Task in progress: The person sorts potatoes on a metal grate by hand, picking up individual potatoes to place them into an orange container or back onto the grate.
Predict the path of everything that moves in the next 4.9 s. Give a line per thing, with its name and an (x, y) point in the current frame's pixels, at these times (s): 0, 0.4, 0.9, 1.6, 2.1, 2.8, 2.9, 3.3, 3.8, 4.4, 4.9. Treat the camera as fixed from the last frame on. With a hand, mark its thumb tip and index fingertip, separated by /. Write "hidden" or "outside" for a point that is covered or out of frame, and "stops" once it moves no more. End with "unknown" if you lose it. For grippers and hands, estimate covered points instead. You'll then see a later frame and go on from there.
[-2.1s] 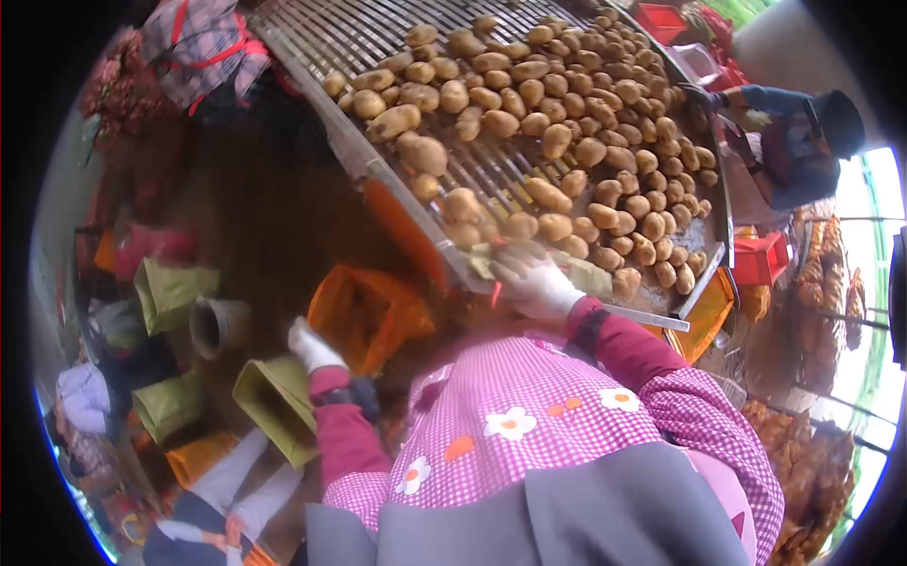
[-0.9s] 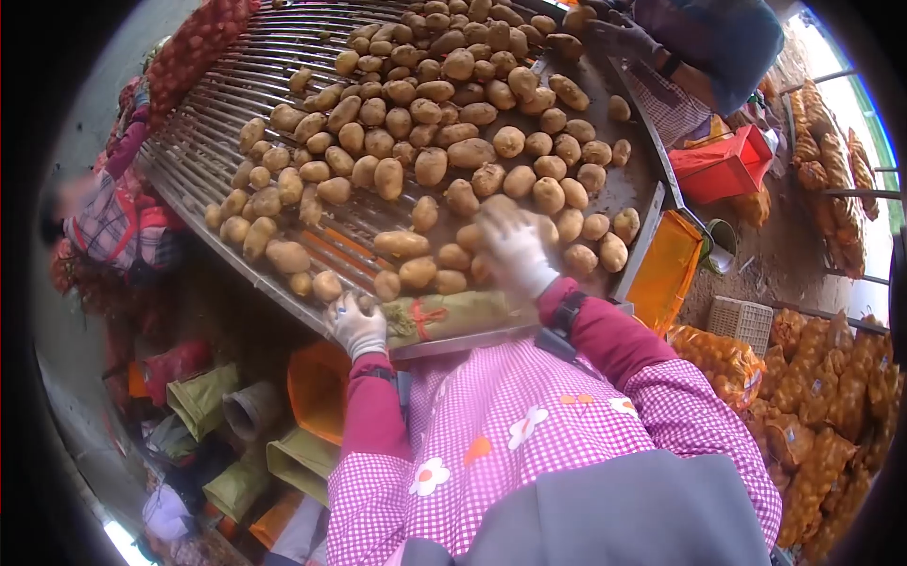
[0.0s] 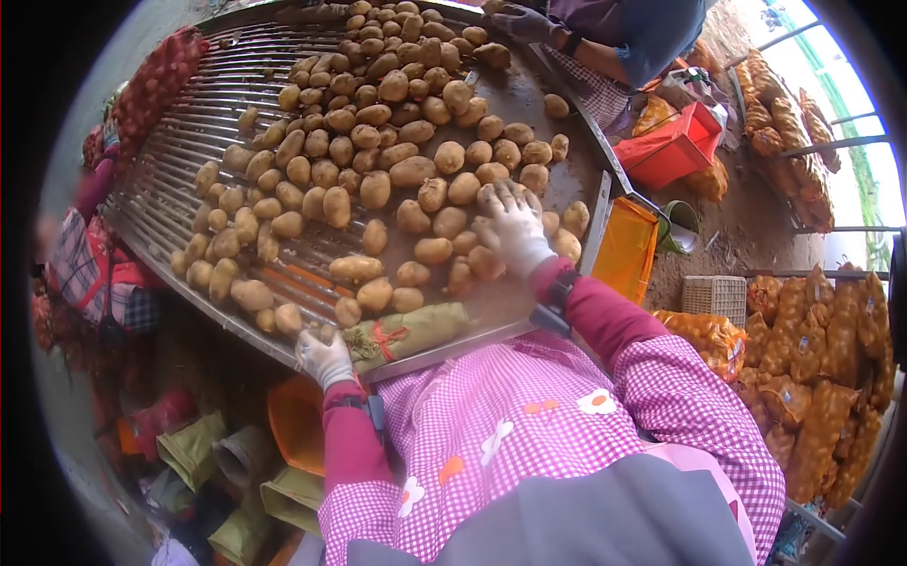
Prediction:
small brown potato: (325, 334) (301, 339) (427, 342) (417, 340) (423, 343) (427, 331) (435, 321) (371, 339) hidden hidden hidden
oval tan potato: hidden hidden hidden hidden (469, 257) (410, 304) (407, 300) (353, 330) (362, 353) (365, 469) hidden
left hand: (335, 332)/(311, 331) (292, 334)/(290, 329) (407, 305)/(436, 312) (379, 304)/(411, 300) (397, 303)/(428, 304) (378, 295)/(416, 284) (376, 297)/(410, 284) (321, 332)/(349, 309) (330, 341)/(349, 330) (349, 473)/(352, 464) (335, 515)/(339, 509)
right hand: (475, 235)/(481, 198) (560, 219)/(575, 190) (513, 256)/(519, 221) (464, 272)/(456, 243) (475, 279)/(458, 247) (458, 262)/(437, 278) (453, 270)/(428, 288) (423, 290)/(423, 297) (422, 268)/(418, 262) (417, 255)/(413, 273) (429, 248)/(419, 273)

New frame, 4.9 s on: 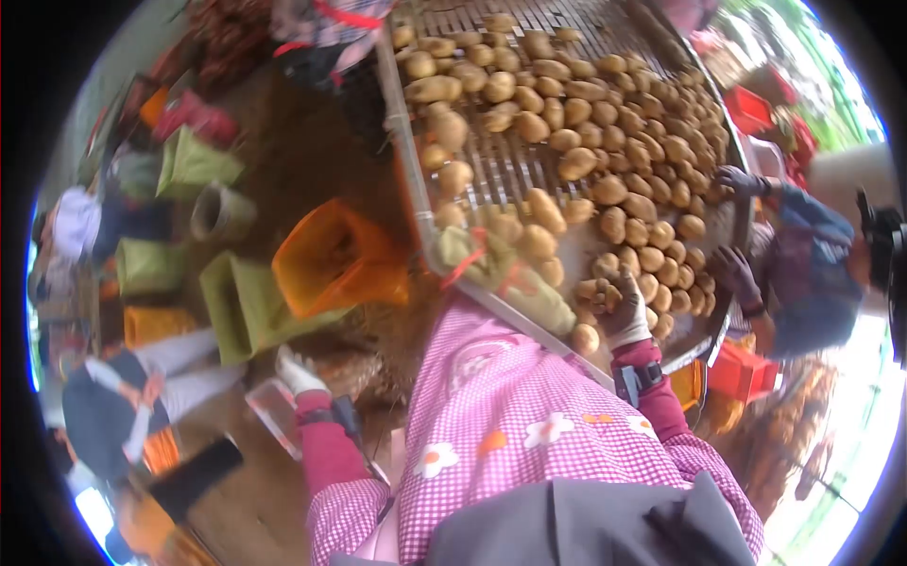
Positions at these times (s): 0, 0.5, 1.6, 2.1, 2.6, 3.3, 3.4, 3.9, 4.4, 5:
round pinkish potato: (453, 178) (441, 161) (480, 296) (490, 312) (501, 313) (414, 307) (343, 308) hidden hidden hidden
small oblong potato: hidden hidden hidden hidden (523, 285) (413, 278) (338, 286) hidden hidden hidden
left hand: (279, 347)/(284, 345) (499, 188)/(474, 160) (475, 269)/(486, 282) (506, 284)/(514, 292) (507, 262)/(534, 284) (390, 265)/(422, 267) (314, 277)/(340, 274) (317, 240)/(304, 241) (470, 228)/(458, 203) (470, 228)/(458, 203)
right hand: (625, 266)/(600, 270) (653, 352)/(633, 346) (602, 307)/(607, 303) (569, 296)/(563, 274) (606, 274)/(622, 253) (606, 307)/(609, 294) (606, 305)/(608, 292) (635, 274)/(648, 260) (592, 326)/(612, 290) (620, 248)/(643, 228)

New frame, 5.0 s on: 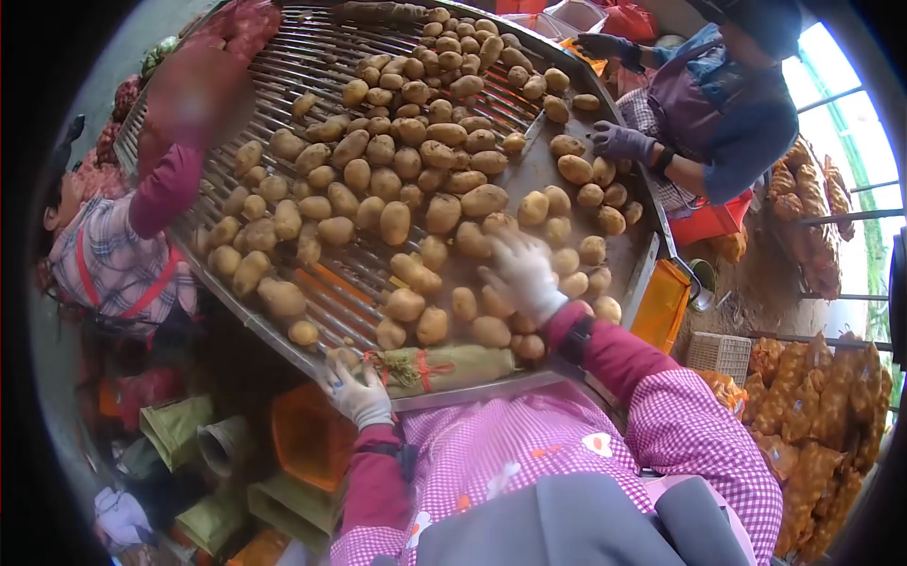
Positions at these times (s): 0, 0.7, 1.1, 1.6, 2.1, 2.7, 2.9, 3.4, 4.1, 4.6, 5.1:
oval brown potato: hidden (517, 228) (486, 266) (411, 385) (410, 385) (457, 400) (464, 402) (460, 407) (325, 461) hidden hidden
plump tan potato: hidden hidden hidden (428, 345) (424, 342) (462, 354) (465, 353) (478, 360) (302, 436) hidden hidden
oval yellow potato: hidden hidden hidden hidden (414, 233) (448, 272) (461, 287) (498, 328) (494, 331) (457, 352) (481, 381)
left hand: (364, 362)/(338, 353) (366, 364)/(340, 352) (427, 305)/(446, 296) (401, 347)/(415, 327) (382, 349)/(408, 328) (451, 363)/(465, 333) (457, 354)/(472, 340) (460, 371)/(463, 351) (292, 465)/(299, 446) (489, 363)/(446, 328) (507, 404)/(484, 359)
right hand: (486, 272)/(489, 235) (514, 242)/(527, 217) (489, 296)/(493, 247) (389, 294)/(370, 270) (415, 253)/(415, 224) (469, 342)/(457, 322) (482, 376)/(461, 329) (503, 337)/(481, 318) (498, 296)/(469, 318) (471, 346)/(450, 329) (481, 361)/(482, 353)

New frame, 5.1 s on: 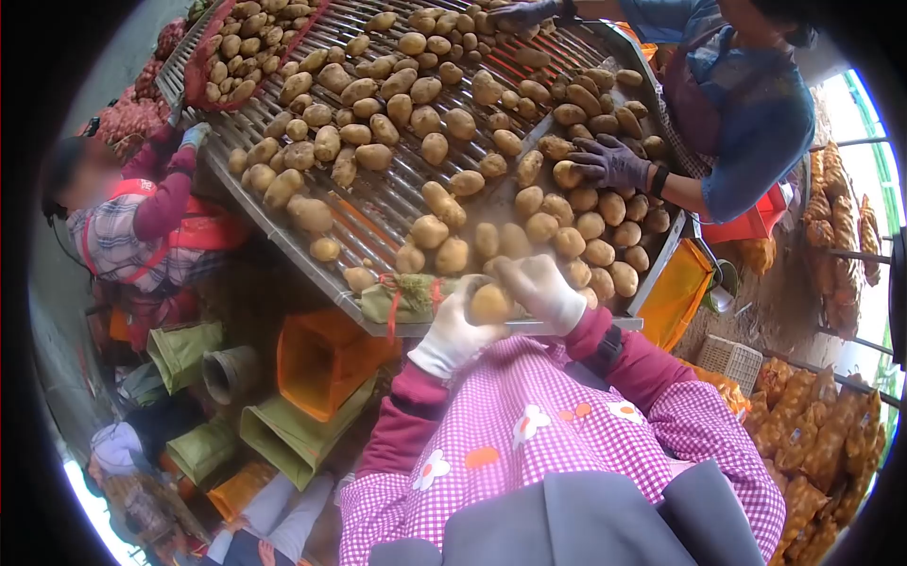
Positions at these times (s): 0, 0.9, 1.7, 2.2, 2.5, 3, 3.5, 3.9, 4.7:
oval yellow potato: (490, 304) (449, 291) (423, 326) (452, 317) (446, 319) (453, 300) (422, 321) (407, 336) (440, 297)
left hand: (513, 331)/(497, 283) (418, 280)/(463, 269) (393, 289)/(423, 284) (424, 274)/(454, 270) (419, 279)/(450, 274) (455, 316)/(450, 276) (421, 329)/(421, 293) (371, 324)/(395, 307) (474, 304)/(412, 257)
right hand: (494, 283)/(496, 280) (479, 313)/(469, 315) (471, 214)/(467, 215) (508, 257)/(511, 231) (541, 283)/(548, 240) (549, 295)/(550, 253) (586, 279)/(600, 249) stops

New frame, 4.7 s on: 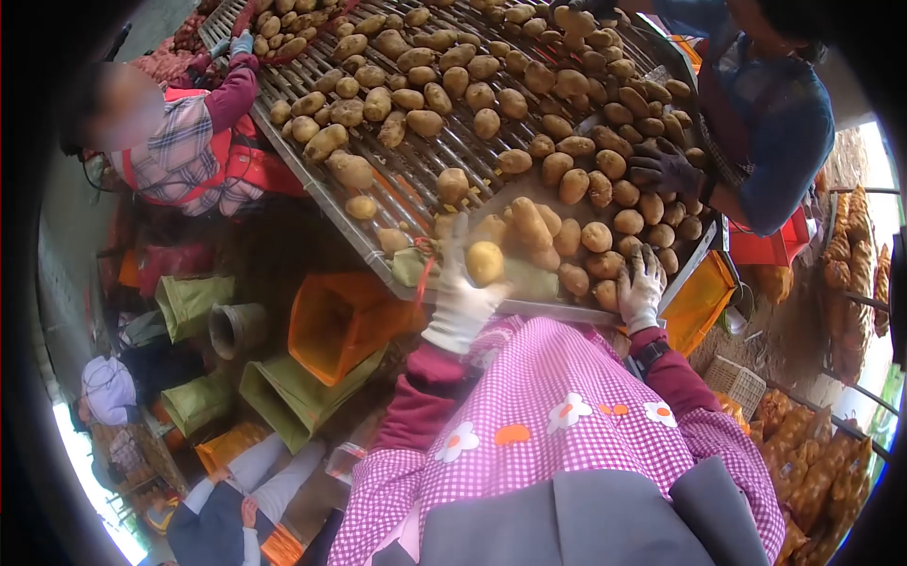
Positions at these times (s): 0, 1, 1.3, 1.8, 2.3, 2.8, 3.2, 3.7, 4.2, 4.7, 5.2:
oval yellow potato: (485, 262) (403, 295) (333, 324) hidden hidden hidden hidden hidden hidden hidden hidden
large knobbly potato: hidden hidden hidden (457, 158) (457, 158) (457, 158) (463, 154) (474, 176) (432, 242) (461, 250) (453, 279)
left hand: (517, 274)/(463, 218) (368, 287)/(391, 278) (297, 332)/(308, 316) (433, 221)/(406, 205) (464, 252)/(446, 227) (464, 256)/(442, 231) (473, 174)/(446, 141) (489, 189)/(460, 172) (384, 228)/(426, 206) (429, 233)/(456, 220) (486, 274)/(478, 248)
right hand: (622, 269)/(637, 247) (622, 269)/(637, 247) (624, 268)/(638, 246) (631, 219)/(668, 203) (633, 259)/(642, 218) (533, 248)/(530, 206) (590, 257)/(579, 226) (526, 136)/(526, 104) (469, 184)/(448, 157) (508, 196)/(498, 171) (545, 109)/(549, 72)

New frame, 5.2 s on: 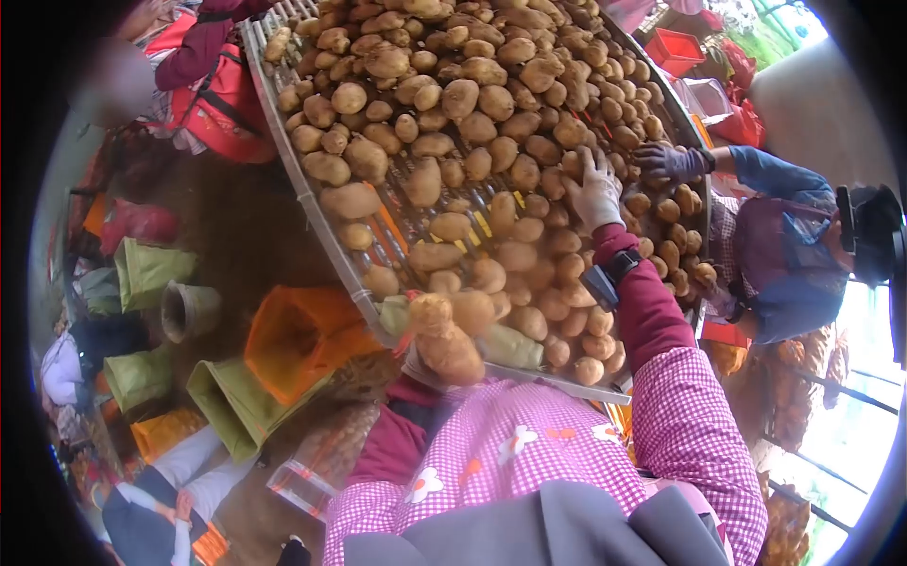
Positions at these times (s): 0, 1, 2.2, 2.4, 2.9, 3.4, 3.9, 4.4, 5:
large knobbly potato: (445, 340) (423, 372) (301, 399) (288, 337) hidden hidden hidden hidden hidden
round tan potato: (472, 311) (430, 337) hidden hidden hidden hidden hidden hidden hidden
left hand: (479, 342)/(478, 315) (415, 338)/(432, 321) (273, 414)/(285, 387) (260, 358)/(281, 344) (357, 276)/(332, 263) (427, 281)/(407, 263) stops
right hand: (571, 180)/(586, 145) (497, 329)/(493, 299) (555, 343)/(550, 332) (555, 343)/(550, 333) (581, 327)/(606, 296) (605, 307)/(636, 273) (622, 356)/(658, 330) (582, 290)/(605, 257) (620, 311)/(644, 286)

